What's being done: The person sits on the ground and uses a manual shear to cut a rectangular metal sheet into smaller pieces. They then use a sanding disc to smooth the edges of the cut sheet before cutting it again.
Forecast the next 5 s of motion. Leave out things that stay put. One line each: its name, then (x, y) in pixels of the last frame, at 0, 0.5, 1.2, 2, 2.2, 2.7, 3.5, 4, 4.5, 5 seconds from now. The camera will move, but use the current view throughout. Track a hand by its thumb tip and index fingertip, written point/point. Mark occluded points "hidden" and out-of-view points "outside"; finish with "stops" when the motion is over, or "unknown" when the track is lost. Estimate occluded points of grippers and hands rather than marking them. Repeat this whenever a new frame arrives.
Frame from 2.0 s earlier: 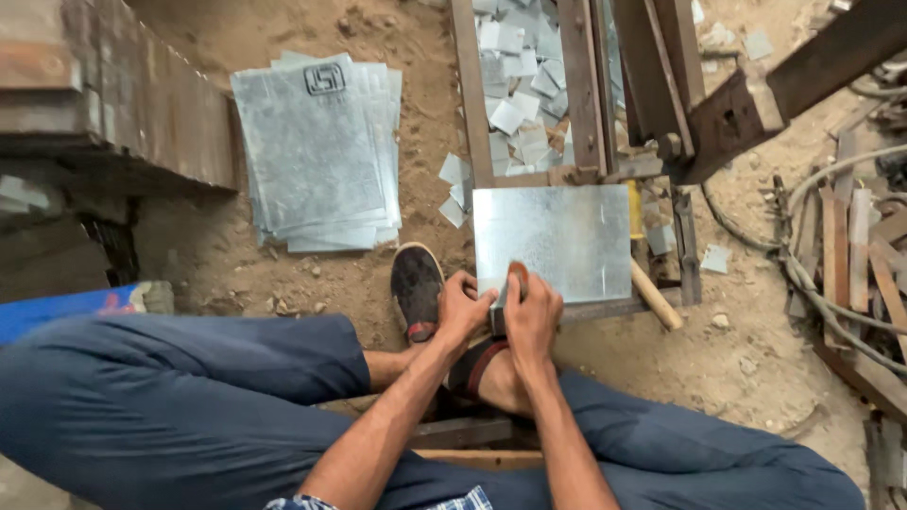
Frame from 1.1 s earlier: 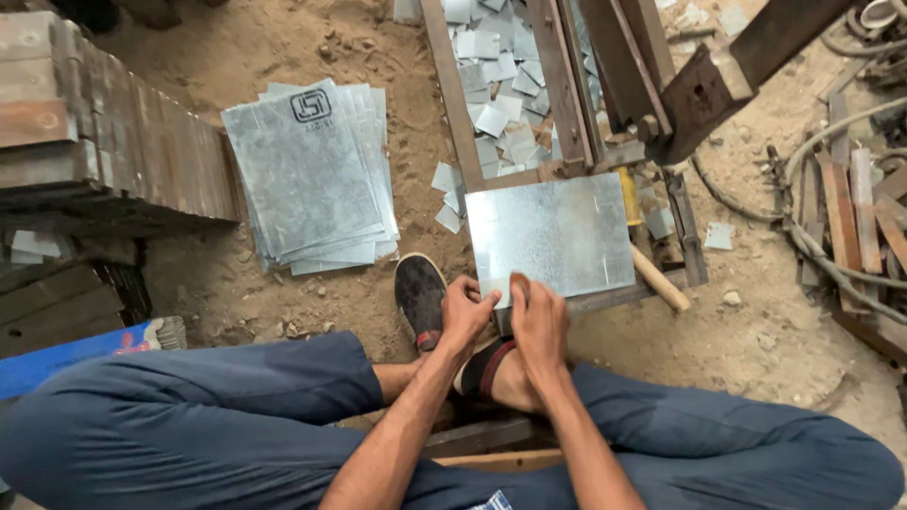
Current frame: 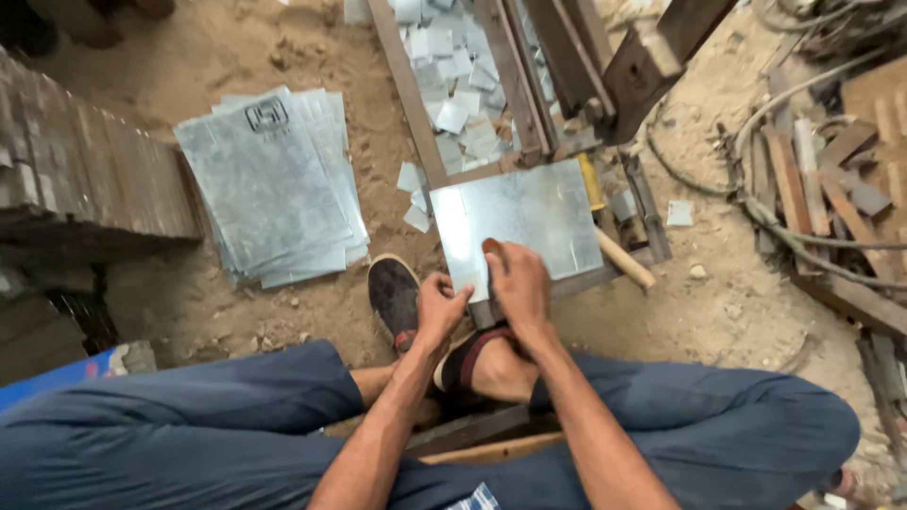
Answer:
rectangular galvanized metal sheet: (516, 227) (516, 229) (503, 256) (501, 249) (499, 249) (502, 250) (506, 246) (506, 246) (504, 247) (498, 251)
orange and blue sanding disc: (495, 254) (599, 205) (573, 294) (466, 230) (456, 230) (436, 214) (455, 235) (434, 216) (448, 227) (549, 281)
small square metal template: (471, 285) (457, 276) (429, 233) (429, 230) (433, 232) (434, 234) (439, 238) (437, 236) (437, 236) (412, 216)
left hand: (471, 288)/(456, 289) (460, 275)/(443, 270) (432, 234)/(428, 227) (433, 232)/(417, 225) (437, 232)/(422, 227) (443, 235)/(428, 231) (445, 239)/(431, 235) (446, 238)/(436, 234) (442, 235)/(429, 230) (414, 222)/(403, 219)
right hand: (494, 252)/(501, 249) (587, 199)/(591, 198) (568, 293)/(563, 295) (461, 232)/(476, 237) (447, 229)/(461, 232) (443, 224)/(451, 225) (442, 225)/(450, 229) (437, 225)/(448, 229) (444, 228)/(453, 232) (539, 283)/(542, 283)

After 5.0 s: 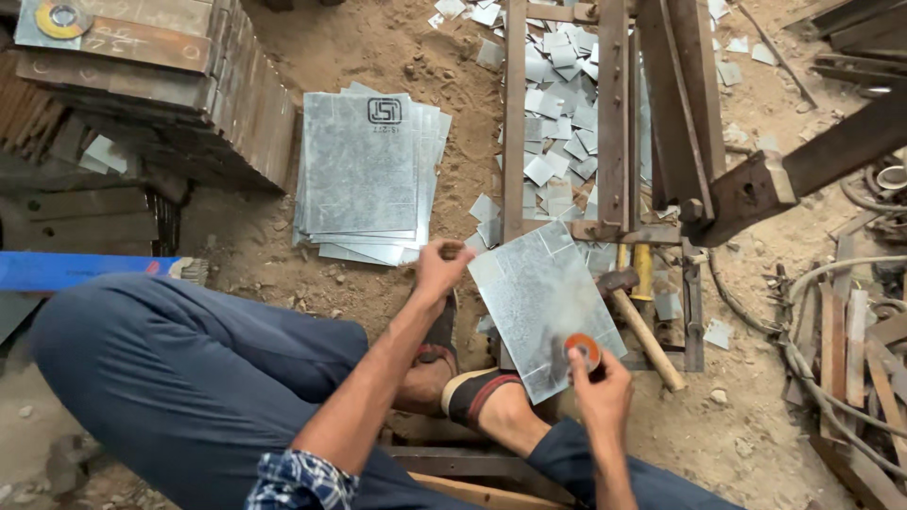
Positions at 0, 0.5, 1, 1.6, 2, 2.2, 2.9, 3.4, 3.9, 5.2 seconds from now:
rectangular galvanized metal sheet: (546, 309) (546, 309) (546, 308) (532, 291) (529, 283) (532, 293) (530, 306) (526, 286) (566, 256) (549, 234)
orange and blue sanding disc: (581, 353) (549, 325) (442, 249) (358, 187) (168, 17) (129, 20) (141, 26) stops
small square metal template: (473, 246) (472, 271) (431, 257) (348, 188) (153, 30) (110, 29) (113, 37) stops
long steel shear lever: (850, 139) (850, 139) (850, 139) (850, 139) (850, 139) (850, 139) (850, 139) (850, 139) (850, 139) outside
left hand: (474, 252)/(464, 245) (466, 270)/(465, 263) (441, 246)/(436, 239) (359, 170)/(350, 168) (167, 18)/(140, 11) (117, 15)/(87, 10) (484, 319)/(474, 313) (482, 303)/(476, 286) (544, 251)/(539, 237) (516, 228)/(514, 211)
right hand: (572, 350)/(573, 352) (565, 327)/(562, 315) (542, 331)/(551, 310) (552, 302)/(558, 287) (543, 288)/(550, 274) (562, 300)/(569, 286) (596, 343)/(608, 320) (589, 331)/(602, 306) (792, 303)/(777, 265) outside

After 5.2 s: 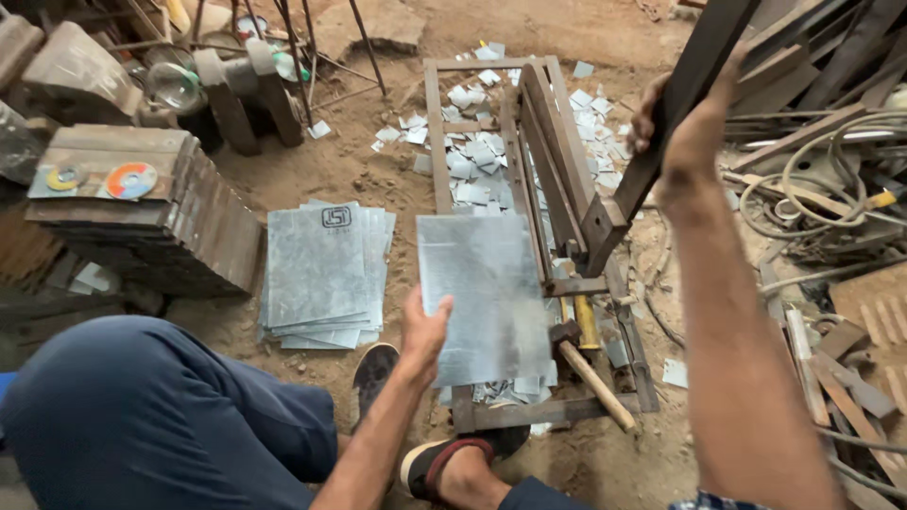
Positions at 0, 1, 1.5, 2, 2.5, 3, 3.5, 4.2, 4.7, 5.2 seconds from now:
rectangular galvanized metal sheet: (482, 299) (512, 230) (514, 226) (511, 218) (505, 219) (510, 210) stops
long steel shear lever: (675, 102) (660, 134) (671, 123) (682, 111) (693, 100) (695, 91) (693, 91) (690, 95) (687, 100) (686, 103)
left hand: (450, 297)/(448, 284) (504, 227)/(485, 215) (503, 228)/(491, 220) (498, 222)/(491, 219) (500, 225)/(491, 216) (501, 219)/(490, 214) (500, 222)/(486, 219) (501, 220)/(489, 215) (502, 218)/(484, 215) (503, 213)/(489, 207)
right hand: (753, 54)/(661, 98) outside/(694, 47) unknown

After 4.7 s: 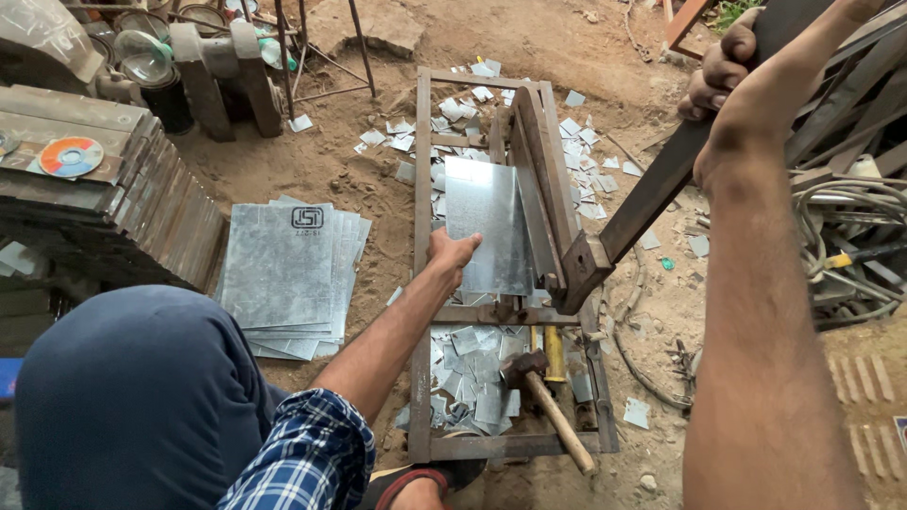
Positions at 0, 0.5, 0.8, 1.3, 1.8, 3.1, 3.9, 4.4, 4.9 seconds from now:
rectangular galvanized metal sheet: (490, 228) (490, 228) (484, 231) (490, 235) (519, 255) (520, 235) stops
long steel shear lever: (685, 149) (683, 152) (646, 486) (733, 179) (687, 101) (681, 121) (677, 124) (669, 454) (684, 137)
left hand: (481, 238)/(463, 232) (482, 233)/(468, 225) (482, 239)/(467, 225) (490, 241)/(476, 231) (485, 239)/(483, 247) (508, 235)/(499, 241) (508, 234)/(496, 248) (511, 238)/(496, 248) (511, 242)/(496, 252)
right hand: (864, 40)/(751, 97) (874, 25)/(755, 88) (792, 486)/outside outside/(804, 128) outside/(715, 63) outside/(727, 45) outside/(736, 60) outside outside/(765, 60)

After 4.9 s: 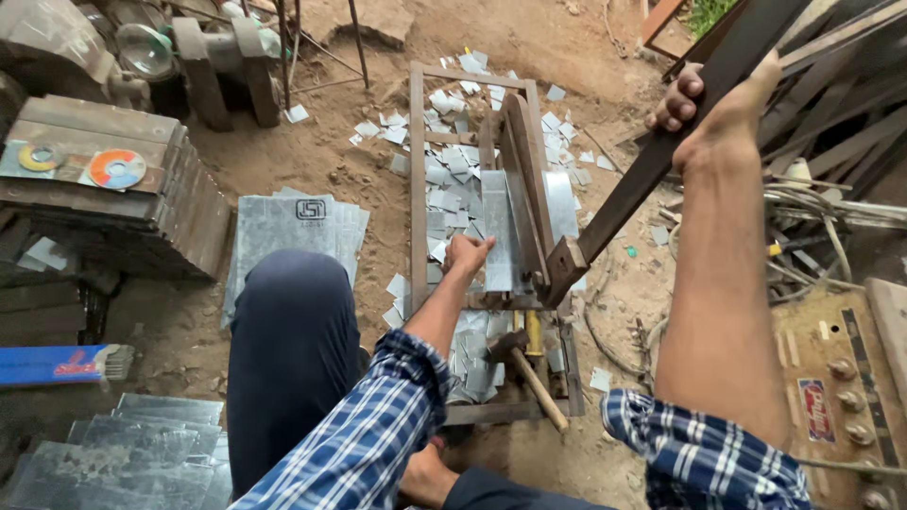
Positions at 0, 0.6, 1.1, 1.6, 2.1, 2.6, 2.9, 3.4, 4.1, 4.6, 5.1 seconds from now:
rectangular galvanized metal sheet: (507, 229) (466, 251) (465, 221) (459, 202) (460, 202) (461, 201) (461, 201) (462, 202) (460, 202) (461, 201) (456, 207)
long steel shear lever: (652, 159) (646, 158) (656, 155) (655, 155) (654, 159) (654, 161) (654, 162) (654, 163) (654, 165) (654, 164) (596, 414)
left hand: (500, 235)/(486, 243) (416, 221)/(428, 229) (443, 219)/(432, 209) (438, 201)/(420, 191) stops
right hand: (789, 57)/(718, 104) (786, 53)/(704, 94) (812, 63)/(708, 100) (806, 59)/(709, 100) (809, 60)/(714, 102) (812, 60)/(717, 103) (808, 62)/(716, 101) (809, 60)/(717, 104) (813, 64)/(716, 104) (807, 72)/(717, 106) (706, 449)/(671, 463)

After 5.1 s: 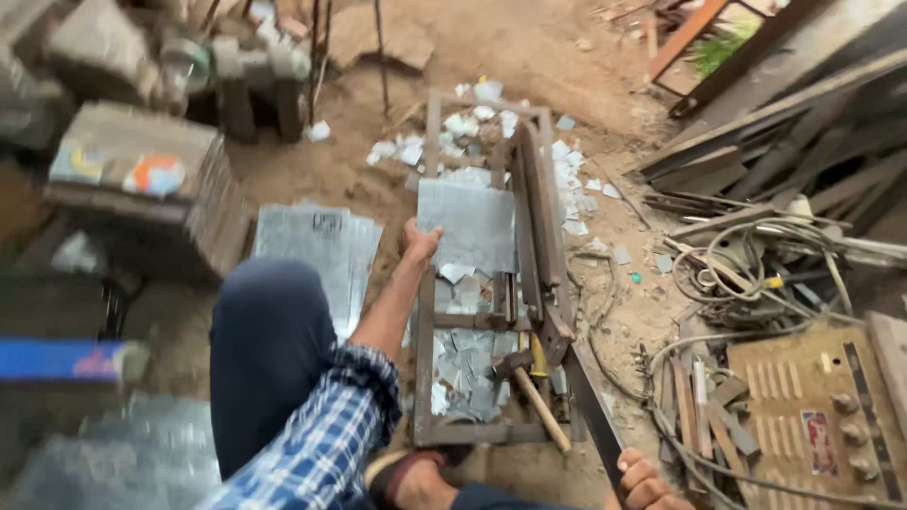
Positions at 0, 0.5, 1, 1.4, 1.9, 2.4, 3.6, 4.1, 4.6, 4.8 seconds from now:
rectangular galvanized metal sheet: (468, 227) (470, 226) (511, 255) (540, 239) stops
long steel shear lever: (602, 432) (679, 239) (661, 187) (663, 192) (664, 189) (663, 191) stops
left hand: (449, 221)/(432, 210) (452, 223)/(434, 212) (484, 248)/(485, 254) (505, 237)/(496, 235) (505, 231)/(496, 230) (507, 230)/(500, 232) (502, 233)/(493, 235) stops
right hand: (711, 469)/(677, 484) (818, 179)/(752, 201) (755, 107)/(710, 127) (766, 107)/(715, 125) (772, 107)/(715, 125) (775, 110)/(714, 128) stops

